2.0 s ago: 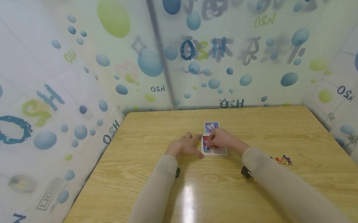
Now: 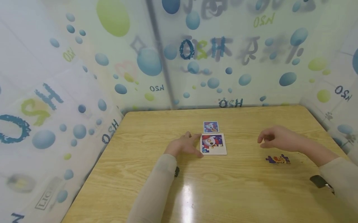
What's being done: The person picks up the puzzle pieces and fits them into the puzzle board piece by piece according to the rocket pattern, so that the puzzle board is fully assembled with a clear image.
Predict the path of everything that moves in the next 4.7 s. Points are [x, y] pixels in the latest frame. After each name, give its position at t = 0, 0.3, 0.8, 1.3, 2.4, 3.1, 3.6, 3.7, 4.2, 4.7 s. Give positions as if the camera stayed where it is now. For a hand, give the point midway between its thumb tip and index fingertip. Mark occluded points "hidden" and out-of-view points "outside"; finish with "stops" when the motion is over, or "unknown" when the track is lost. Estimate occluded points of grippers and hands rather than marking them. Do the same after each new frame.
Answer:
purple and orange puzzle piece: [273, 160] [273, 160] [273, 160] [273, 159] [240, 151] [218, 148] [214, 148] stops
right hand: [256, 145] [271, 153] [273, 159] [271, 160] [238, 153] [213, 151] [211, 151] stops

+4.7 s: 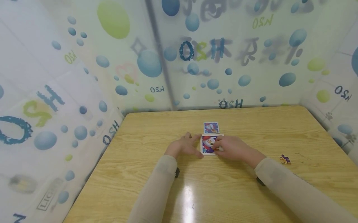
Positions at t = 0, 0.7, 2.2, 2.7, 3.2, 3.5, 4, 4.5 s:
right hand: [211, 153] [211, 153] [211, 152] [237, 143] [277, 149] [284, 154] [282, 156] [282, 158]

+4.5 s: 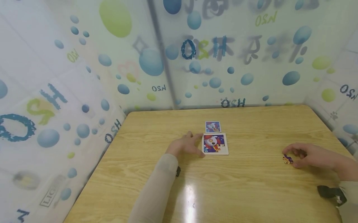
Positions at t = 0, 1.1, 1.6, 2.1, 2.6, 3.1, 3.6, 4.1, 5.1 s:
yellow and purple puzzle piece: [288, 159] [288, 157] [288, 156] [288, 155] [288, 155] [287, 155] [264, 148] [234, 145] [222, 148]
right hand: [285, 158] [285, 157] [285, 155] [285, 154] [285, 154] [284, 154] [261, 147] [232, 146] [220, 151]

